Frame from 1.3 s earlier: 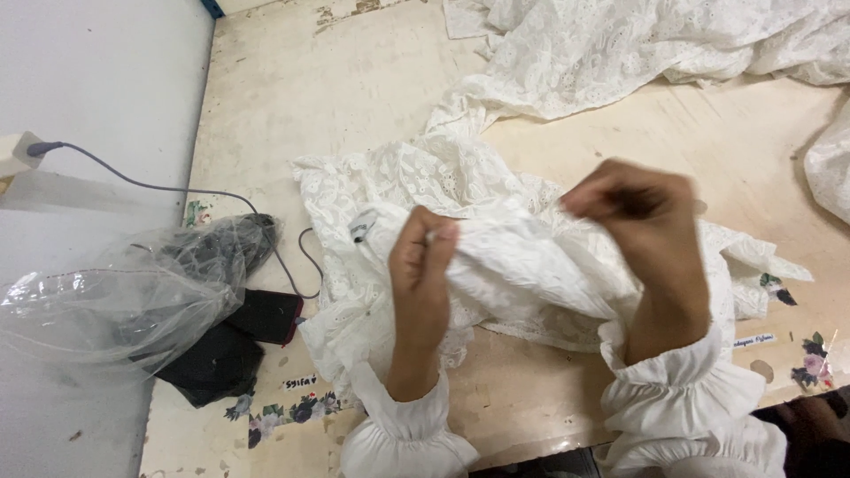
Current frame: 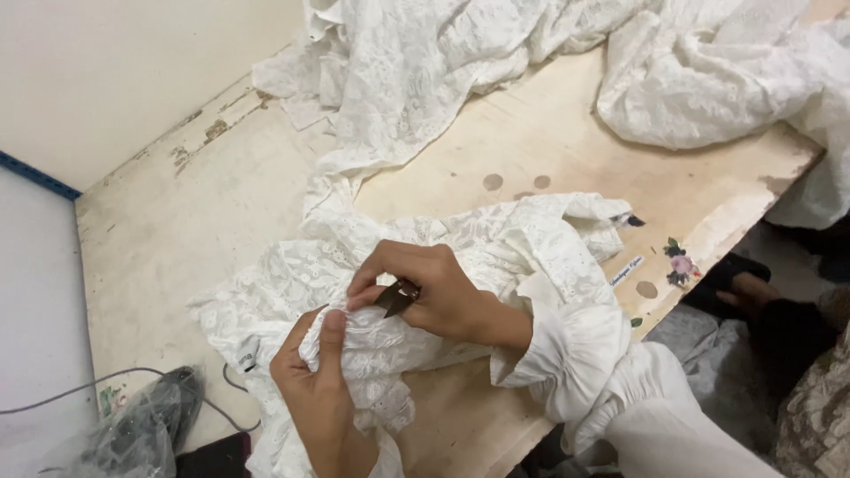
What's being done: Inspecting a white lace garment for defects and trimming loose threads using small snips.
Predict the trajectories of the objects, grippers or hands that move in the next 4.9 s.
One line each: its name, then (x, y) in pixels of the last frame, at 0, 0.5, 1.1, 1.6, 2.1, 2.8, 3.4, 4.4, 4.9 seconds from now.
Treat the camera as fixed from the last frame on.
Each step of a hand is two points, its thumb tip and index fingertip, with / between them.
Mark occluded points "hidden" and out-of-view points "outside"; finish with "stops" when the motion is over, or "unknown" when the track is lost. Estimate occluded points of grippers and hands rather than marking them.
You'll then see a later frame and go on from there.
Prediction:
white lace garment: (392, 312) (370, 335) (348, 333) (317, 346) (311, 340) (332, 322) (348, 325) (447, 444) (424, 386)
small dark thread snips: (397, 296) (393, 325) (404, 283) (392, 287) (386, 294) (423, 277) (401, 301) (477, 278) (504, 270)
left hand: (334, 311)/(345, 313) (328, 312)/(347, 331) (343, 314)/(357, 321) (334, 325)/(351, 329) (332, 324)/(347, 325) (348, 316)/(366, 317) (347, 313)/(363, 311) outside (357, 399)/(341, 398)
right hand: (353, 303)/(353, 290) (349, 309)/(350, 296) (363, 300)/(370, 309) (378, 306)/(375, 275) (371, 310)/(372, 298) (380, 288)/(381, 289) (388, 348)/(358, 281) unknown

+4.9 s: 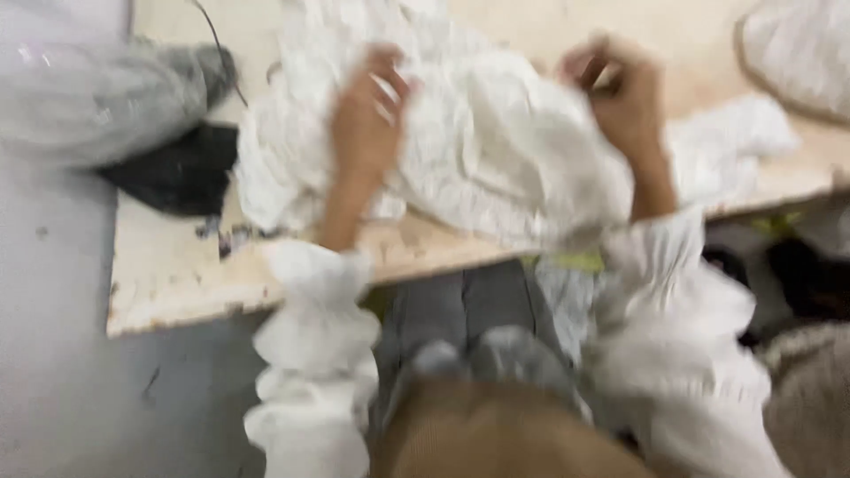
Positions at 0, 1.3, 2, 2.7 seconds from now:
white lace garment: (471, 139) (453, 131) (464, 135) (472, 136)
small dark thread snips: (604, 77) (594, 143) (592, 146) (547, 134)
left hand: (419, 105)/(407, 94) (457, 145)/(454, 144) (469, 135)/(471, 129) (466, 157)/(461, 155)
right hand: (564, 91)/(562, 86) (592, 112)/(591, 120) (592, 114)/(580, 123) (523, 126)/(537, 115)

